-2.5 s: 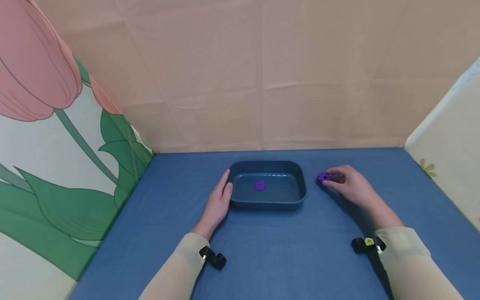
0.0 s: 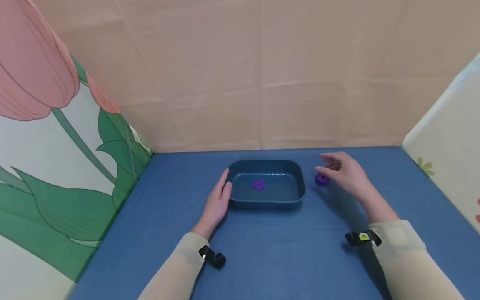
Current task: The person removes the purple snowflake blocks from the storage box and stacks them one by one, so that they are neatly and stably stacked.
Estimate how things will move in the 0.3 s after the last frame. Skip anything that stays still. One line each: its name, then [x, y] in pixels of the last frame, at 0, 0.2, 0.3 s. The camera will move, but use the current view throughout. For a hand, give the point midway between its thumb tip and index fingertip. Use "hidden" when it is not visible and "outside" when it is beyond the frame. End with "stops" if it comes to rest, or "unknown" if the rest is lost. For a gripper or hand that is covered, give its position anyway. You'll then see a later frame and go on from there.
right hand: [328, 163] [318, 162] [309, 162]

